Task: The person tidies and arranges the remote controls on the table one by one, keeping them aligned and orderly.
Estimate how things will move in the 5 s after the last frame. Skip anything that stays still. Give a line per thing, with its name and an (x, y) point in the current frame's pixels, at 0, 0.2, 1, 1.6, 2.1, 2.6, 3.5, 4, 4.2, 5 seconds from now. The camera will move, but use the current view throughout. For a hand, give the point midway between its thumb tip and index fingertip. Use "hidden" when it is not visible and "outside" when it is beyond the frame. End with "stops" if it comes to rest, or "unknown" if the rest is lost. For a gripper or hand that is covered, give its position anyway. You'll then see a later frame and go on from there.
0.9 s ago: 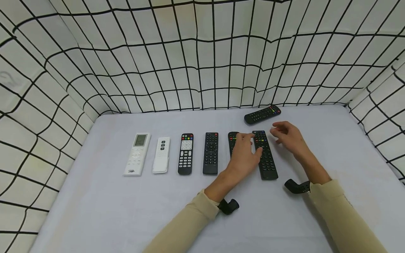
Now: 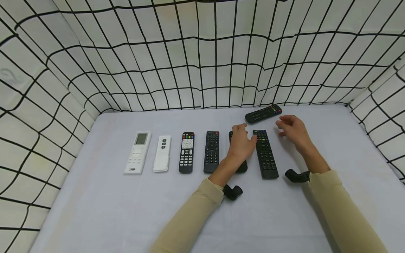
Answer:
black remote control with rounded ends: (263, 114) (263, 114) (263, 114) (263, 114) (265, 115) (272, 113) (282, 125) (286, 131) (288, 134) (293, 145)
left hand: (242, 129) (242, 126) (243, 122) (244, 122) (244, 122) (250, 121) (267, 132) (272, 139) (275, 141) (285, 153)
right hand: (269, 120) (270, 118) (272, 113) (271, 112) (273, 110) (279, 107) (283, 111) (284, 115) (285, 116) (286, 125)

